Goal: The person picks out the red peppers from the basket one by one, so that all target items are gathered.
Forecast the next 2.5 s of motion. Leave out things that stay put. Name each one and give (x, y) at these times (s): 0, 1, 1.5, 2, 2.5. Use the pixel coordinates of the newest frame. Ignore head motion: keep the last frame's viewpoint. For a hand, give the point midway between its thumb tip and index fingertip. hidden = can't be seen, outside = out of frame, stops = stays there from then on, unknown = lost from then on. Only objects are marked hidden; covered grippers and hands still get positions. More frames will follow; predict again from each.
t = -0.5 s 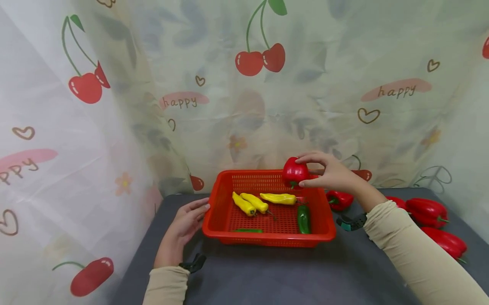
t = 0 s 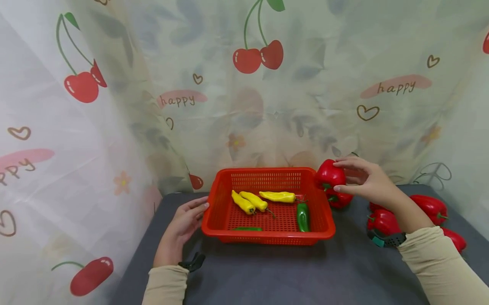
red bell pepper: (330, 175) (355, 203) (356, 205) (354, 210) (353, 210)
right hand: (331, 175) (354, 199) stops

